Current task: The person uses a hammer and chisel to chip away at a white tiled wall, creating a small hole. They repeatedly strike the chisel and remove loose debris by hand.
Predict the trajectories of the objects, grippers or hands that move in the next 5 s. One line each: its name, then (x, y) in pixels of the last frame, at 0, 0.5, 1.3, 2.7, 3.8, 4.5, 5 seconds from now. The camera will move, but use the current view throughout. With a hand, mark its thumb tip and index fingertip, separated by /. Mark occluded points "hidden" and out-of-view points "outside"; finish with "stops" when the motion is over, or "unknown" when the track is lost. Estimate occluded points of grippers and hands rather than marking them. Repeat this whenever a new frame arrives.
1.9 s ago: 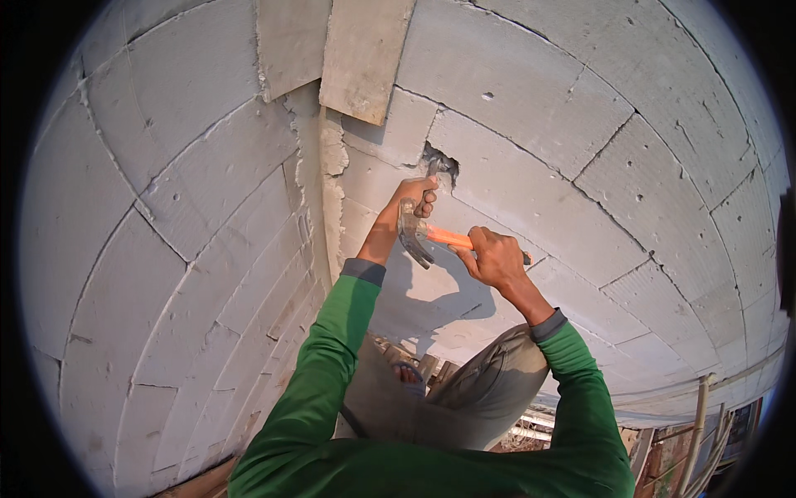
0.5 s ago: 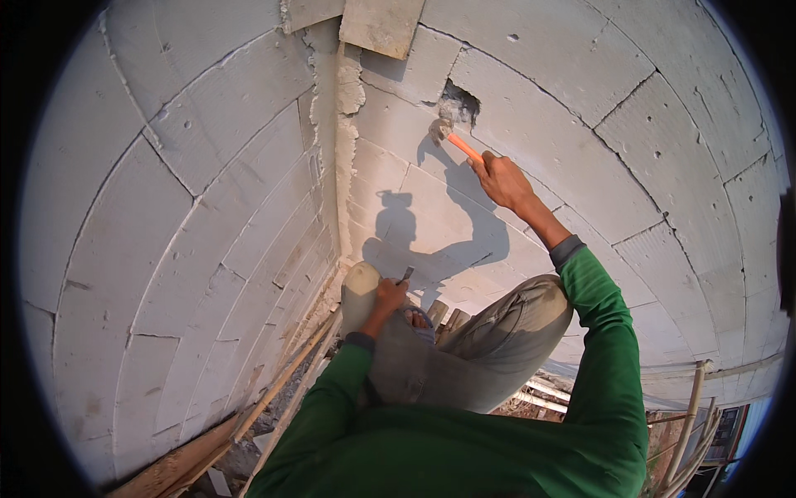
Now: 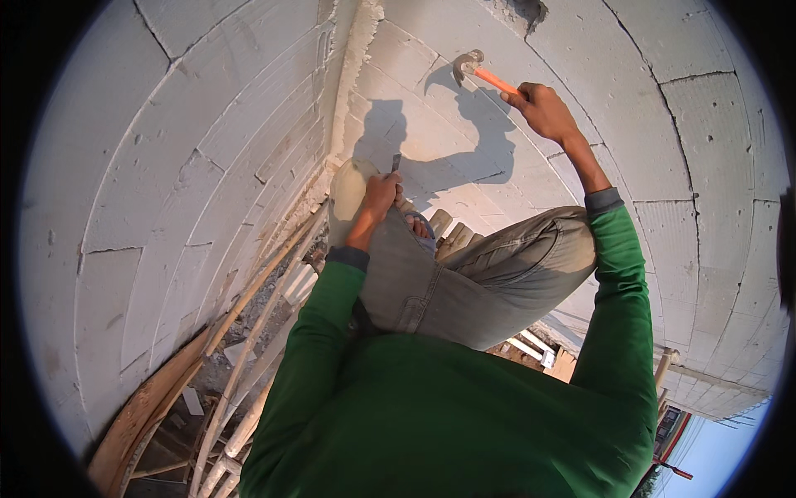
claw hammer with orange handle: (490, 78) (495, 205) (443, 215) (428, 228) stops
short steel chisel: (396, 171) (387, 169) (424, 201) (526, 15) (535, 21) (522, 13) (485, 25)
left hand: (398, 171)/(402, 182) (391, 171)/(397, 181) (432, 196)/(436, 204) (418, 211)/(423, 197) stops
right hand: (505, 95)/(522, 106) (497, 221)/(500, 232) (445, 220)/(445, 224) (533, 23)/(516, 25) (524, 26)/(515, 28) (508, 24)/(513, 26) (494, 31)/(493, 31)

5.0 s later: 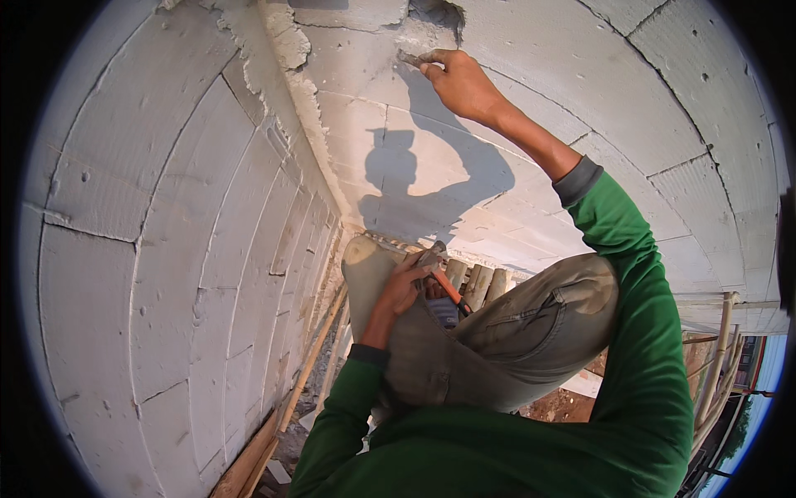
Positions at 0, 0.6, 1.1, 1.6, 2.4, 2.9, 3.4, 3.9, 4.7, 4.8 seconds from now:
short steel chisel: (417, 61) (424, 48) (425, 15) (431, 32) (439, 8) (436, 16) (458, 6) (458, 2) (453, 50) (458, 30)
right hand: (428, 64)/(430, 61) (440, 76)/(438, 52) (447, 57)/(439, 24) (447, 63)/(441, 32) (460, 34)/(447, 6) (458, 51)/(455, 23) (469, 17)/outside (466, 26)/(472, 13) (463, 58)/(463, 45) (468, 57)/(468, 42)

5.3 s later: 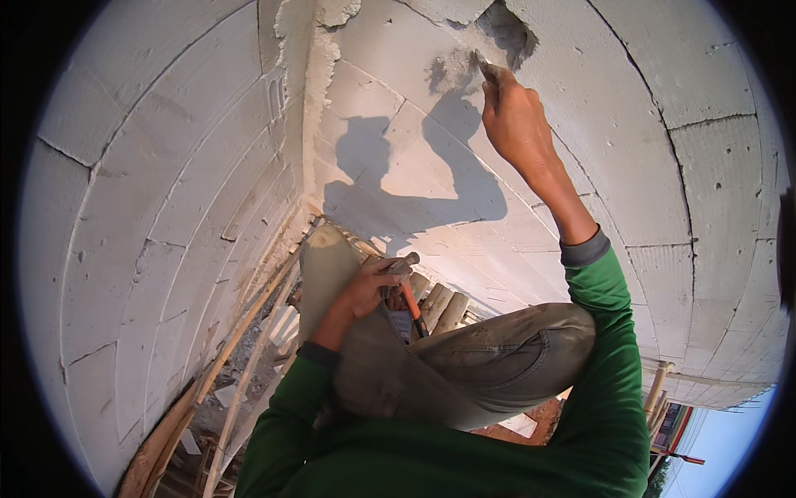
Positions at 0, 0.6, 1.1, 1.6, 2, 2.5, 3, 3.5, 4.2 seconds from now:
claw hammer with orange handle: (408, 295) (426, 274) (401, 242) (392, 218) (378, 229) (379, 227) (388, 226) (465, 261) (474, 204)
short steel chisel: (489, 72) (479, 58) (413, 235) (378, 228) (377, 237) (381, 245) (374, 258) (390, 245) (475, 70)
left hand: (398, 277)/(405, 261) (428, 258)/(431, 252) (365, 227)/(368, 223) (355, 222)/(366, 220) (367, 238)/(383, 232) (370, 217)/(376, 227) (380, 253)/(387, 260) (396, 238)/(398, 246) (484, 53)/(486, 67)
right hand: (498, 94)/(506, 83) (487, 73)/(486, 53) (408, 234)/(411, 242) (402, 231)/(409, 235) (395, 249)/(392, 249) (404, 248)/(400, 246) (385, 242)/(412, 246) (454, 272)/(456, 277) (469, 224)/(480, 226)

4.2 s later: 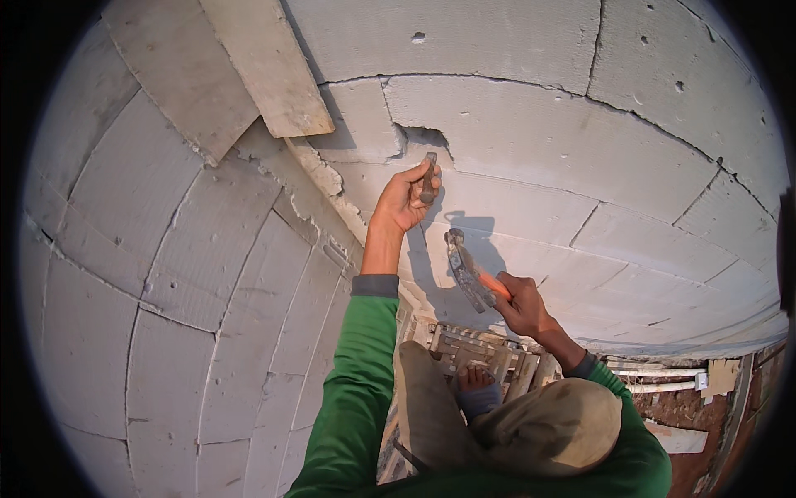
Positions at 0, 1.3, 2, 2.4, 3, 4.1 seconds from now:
claw hammer with orange handle: (486, 281) (460, 302) (487, 236) (504, 277) (502, 280) (463, 244)
short steel chisel: (429, 178) (429, 179) (429, 179) (433, 169) (435, 191) (452, 179)
left hand: (425, 160)/(435, 169) (424, 164)/(432, 171) (426, 162)/(435, 168) (431, 179)/(430, 195) (437, 171)/(447, 189) (448, 157)/(458, 170)
right hand: (487, 300)/(502, 296) (456, 301)/(479, 276) (486, 246)/(503, 252) (503, 286)/(521, 289) (502, 290)/(517, 295) (469, 261)/(496, 261)

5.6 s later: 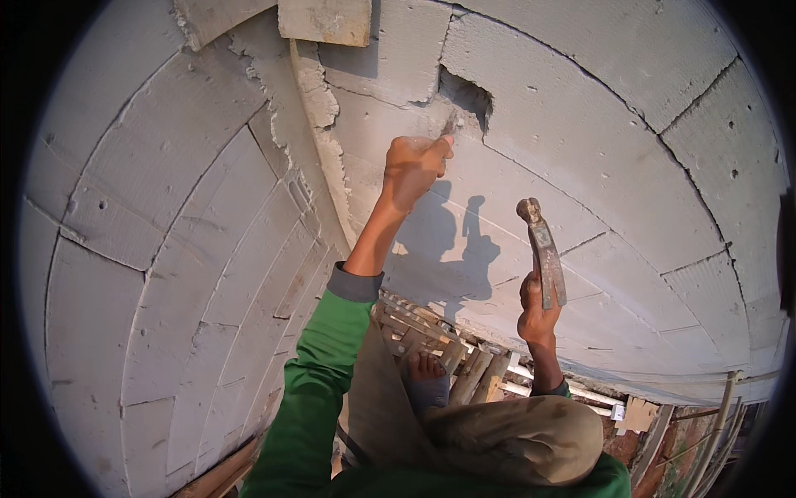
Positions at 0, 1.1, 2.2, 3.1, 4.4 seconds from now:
claw hammer with orange handle: (540, 261) (438, 301) (419, 320) (475, 291) (467, 302)
short steel chisel: (448, 129) (419, 137) (416, 132) (430, 117) (412, 91)
left hand: (449, 137)/(447, 161) (425, 117)/(431, 135) (421, 111)/(424, 128) (431, 118)/(435, 138) (410, 100)/(397, 106)
right hand: (532, 281)/(525, 292) (442, 294)/(472, 274) (425, 288)/(459, 263) (471, 303)/(481, 307) (469, 310)/(482, 317)

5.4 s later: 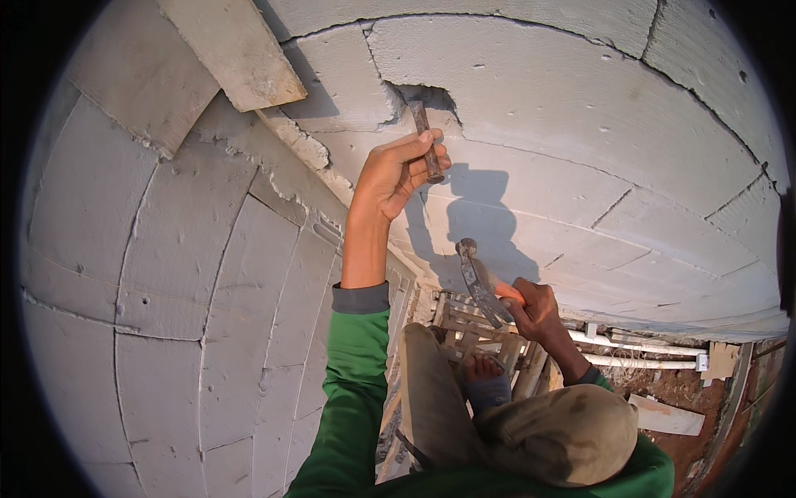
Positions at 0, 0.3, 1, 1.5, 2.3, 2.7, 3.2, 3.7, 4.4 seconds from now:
claw hammer with orange handle: (498, 289) (479, 305) (445, 211) (444, 302) (458, 299) (476, 254) (485, 275) (497, 279) (494, 289)
short steel chisel: (425, 141) (410, 138) (407, 129) (405, 131) (408, 126) (410, 116) (402, 124) (397, 110) (398, 131)
left hand: (428, 132)/(438, 136) (409, 121)/(421, 134) (413, 111)/(421, 125) (410, 112)/(418, 125) (413, 111)/(417, 120) (409, 126)/(420, 135) (410, 144)/(399, 149) (408, 127)/(398, 133) (409, 143)/(405, 165)
right hand: (501, 302)/(516, 299) (480, 310)/(508, 287) (456, 230)/(492, 224) (439, 299)/(472, 261) (448, 285)/(474, 251) (472, 268)/(493, 263) (481, 291)/(500, 289) (492, 296)/(507, 294) (502, 308)/(497, 303)

